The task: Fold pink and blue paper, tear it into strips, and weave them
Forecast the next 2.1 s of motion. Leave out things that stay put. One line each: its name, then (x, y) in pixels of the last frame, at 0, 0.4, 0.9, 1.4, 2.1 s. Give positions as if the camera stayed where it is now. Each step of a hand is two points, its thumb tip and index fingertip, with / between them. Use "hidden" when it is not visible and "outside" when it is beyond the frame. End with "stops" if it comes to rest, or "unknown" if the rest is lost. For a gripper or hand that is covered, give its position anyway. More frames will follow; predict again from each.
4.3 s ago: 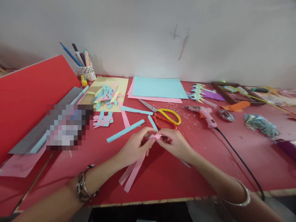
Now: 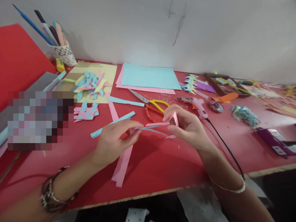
interlocked pink and blue paper strips: (139, 128) (138, 127) (133, 125) (135, 106) (131, 78)
folded pink paper strip: (174, 117) (172, 121) (175, 117) (158, 93) (149, 60)
left hand: (138, 129)/(141, 129) (135, 127)/(139, 127) (131, 125)/(133, 124) (135, 107)/(141, 105) (127, 78)/(139, 68)
right hand: (166, 127)/(166, 125) (168, 123)/(165, 126) (178, 116)/(173, 123) (165, 85)/(152, 98) (162, 54)/(150, 59)

